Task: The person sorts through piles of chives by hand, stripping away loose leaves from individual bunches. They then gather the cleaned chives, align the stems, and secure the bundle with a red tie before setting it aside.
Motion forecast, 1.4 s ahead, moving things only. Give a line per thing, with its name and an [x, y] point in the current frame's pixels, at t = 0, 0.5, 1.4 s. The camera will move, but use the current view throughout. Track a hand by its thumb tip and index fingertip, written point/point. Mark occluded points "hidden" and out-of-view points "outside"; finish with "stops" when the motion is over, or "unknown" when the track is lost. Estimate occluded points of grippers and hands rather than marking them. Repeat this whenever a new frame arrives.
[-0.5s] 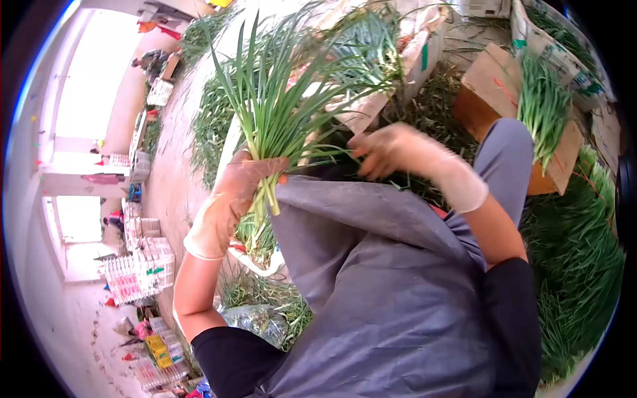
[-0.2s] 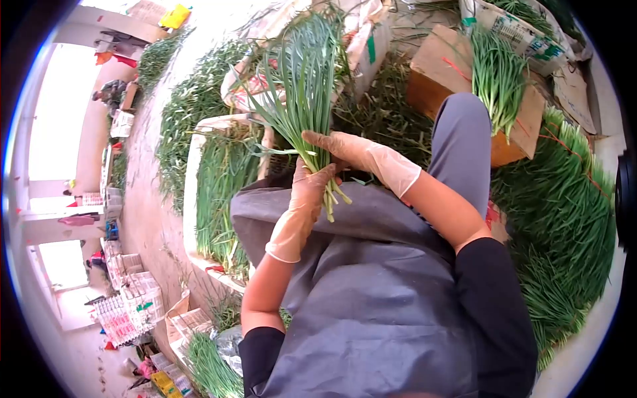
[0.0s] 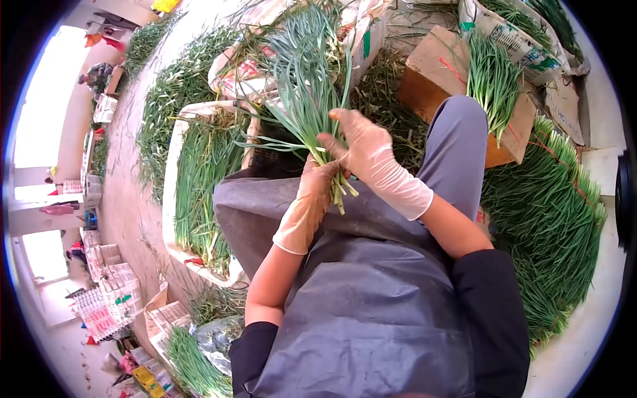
bunch of green chives: [315, 124] [309, 133] [379, 103]
left hand: [341, 159]/[334, 149] [322, 153]/[321, 151] [374, 91]/[394, 94]
right hand: [323, 138]/[337, 122] [331, 182]/[337, 179] [376, 120]/[365, 130]

